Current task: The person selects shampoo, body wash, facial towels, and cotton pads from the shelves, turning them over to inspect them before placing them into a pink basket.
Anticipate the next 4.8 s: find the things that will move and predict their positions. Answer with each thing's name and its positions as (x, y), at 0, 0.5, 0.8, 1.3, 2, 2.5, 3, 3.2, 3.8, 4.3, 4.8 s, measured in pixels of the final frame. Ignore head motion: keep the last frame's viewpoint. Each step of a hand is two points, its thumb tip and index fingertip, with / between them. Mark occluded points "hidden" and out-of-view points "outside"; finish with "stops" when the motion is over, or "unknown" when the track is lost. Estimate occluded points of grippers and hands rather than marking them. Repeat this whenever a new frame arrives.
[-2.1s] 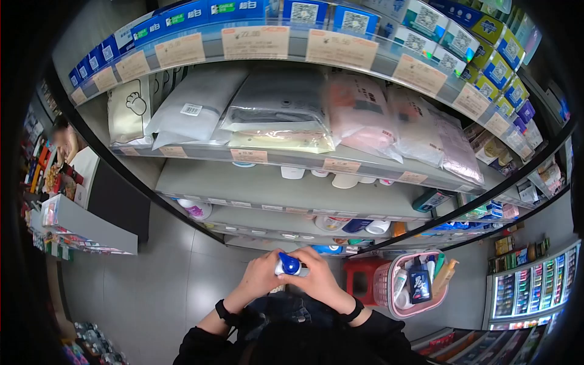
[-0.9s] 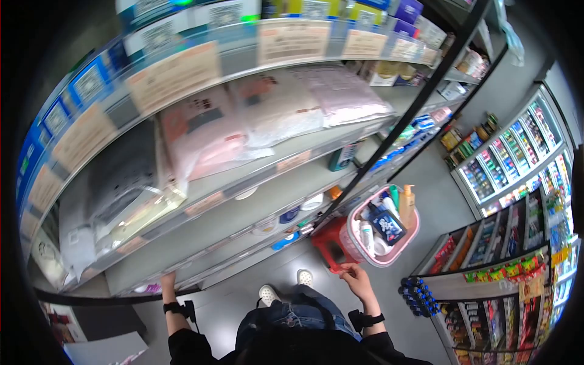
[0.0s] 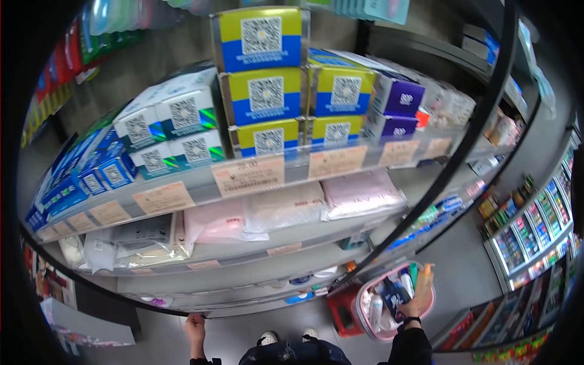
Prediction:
dark navy pump bottle: (395, 296) (390, 294) (390, 295) (383, 303) (238, 329) (203, 298) hidden hidden hidden hidden hidden
left hand: (196, 316)/(196, 315) (225, 328)/(223, 325) (244, 328)/(241, 324) (293, 332)/(288, 315) (240, 337)/(232, 322) (205, 303)/(199, 293) (218, 295)/(208, 288) (216, 286)/(204, 281) (209, 289)/(197, 281) (217, 313)/(211, 311) (233, 319)/(231, 317)
right hand: (398, 307)/(414, 296) (389, 304)/(404, 292) (389, 306)/(402, 295) (384, 316)/(397, 301) (254, 331)/(244, 316) (292, 319)/(291, 312) (340, 328)/(341, 322) (351, 327)/(352, 322) (396, 306)/(407, 300) (383, 260)/(395, 251) (390, 282)/(400, 275)

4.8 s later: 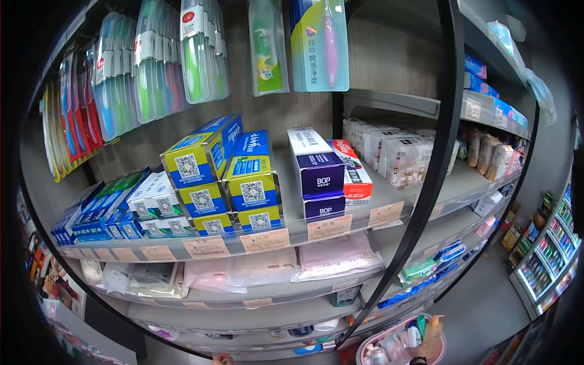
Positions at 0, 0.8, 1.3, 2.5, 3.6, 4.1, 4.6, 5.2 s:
white and green shampoo bottle with blue pump: hidden (410, 347) (362, 361) outside (225, 364) (182, 342) (181, 334) hidden
left hand: (228, 357)/(227, 356) (238, 343)/(238, 341) (283, 356)/(285, 348) outside/(253, 350) outside/(218, 363) (188, 348)/(183, 336) (191, 335)/(182, 326) (188, 332)/(179, 325)
right hand: (394, 335)/(406, 327) (406, 356)/(407, 355) outside outside outside outside outside outside

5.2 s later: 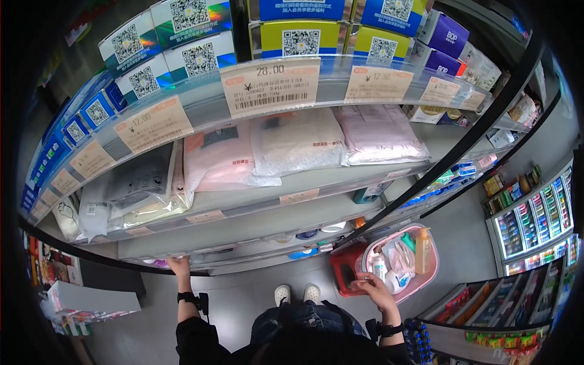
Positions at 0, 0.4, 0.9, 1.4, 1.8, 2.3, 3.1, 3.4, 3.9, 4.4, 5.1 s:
slim white bottle with gold cap: (379, 267) (379, 267) (379, 267) (379, 267) (379, 267) (377, 262) (344, 280) (331, 280) (238, 249) (201, 228) (201, 226)
left hand: (186, 253)/(174, 248) (184, 249)/(176, 244) (190, 248)/(178, 244) (195, 251)/(177, 245) (216, 287)/(216, 283) (219, 303)/(217, 301) (323, 290)/(336, 290) (322, 304)/(324, 285) (248, 270)/(241, 248) (210, 231)/(194, 217) (206, 222)/(181, 213)
right hand: (359, 284)/(357, 275) (359, 277)/(357, 269) (365, 282)/(363, 275) (375, 280)/(386, 274) (375, 269)/(383, 258) (371, 268)/(382, 258) (356, 281)/(354, 255) (336, 277)/(344, 249) (360, 274)/(357, 261) (375, 277)/(372, 265) (404, 278)/(413, 275)

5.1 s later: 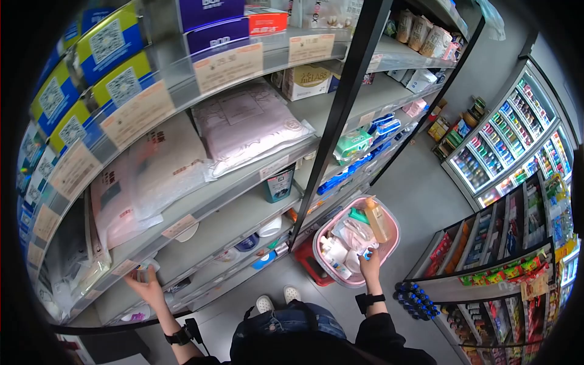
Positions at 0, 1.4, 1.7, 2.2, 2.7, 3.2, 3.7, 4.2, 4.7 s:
pale pink towel in cream-topped bag: (355, 235) (335, 259) (290, 271) (205, 304) (188, 327) (79, 269) (71, 264) (73, 259) (73, 259)
pink towel pack with orange and gray label: hidden (356, 247) (356, 247) (356, 247) (356, 247) (356, 247) (356, 247) (356, 247) (340, 253)
left hand: (147, 267)/(125, 266) (250, 278)/(251, 272) (243, 294)/(246, 270) (176, 323)/(175, 299) (165, 359)/(165, 336) outside/(166, 359) outside/(168, 358) (177, 327)/(181, 324) (255, 273)/(257, 267)
right hand: (361, 256)/(370, 249) (370, 258)/(367, 256) (351, 277)/(334, 274) (264, 329)/(227, 322) (197, 359)/(198, 344) (75, 287)/(60, 284) (71, 282)/(55, 265) (237, 287)/(233, 277) (353, 252)/(361, 242)

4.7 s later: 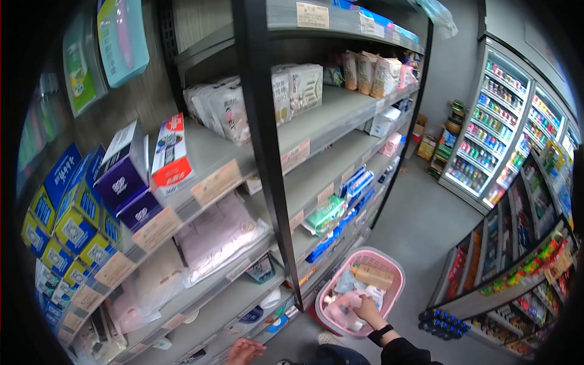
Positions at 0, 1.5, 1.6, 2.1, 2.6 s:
pink towel pack with orange and gray label: (347, 308) (274, 341) (255, 354) (227, 361) (224, 361)
left hand: (251, 348)/(252, 343) outside outside outside outside
right hand: (354, 308)/(361, 296) (266, 353)/(260, 335) (235, 361)/(229, 344) outside/(201, 363) outside/(202, 361)

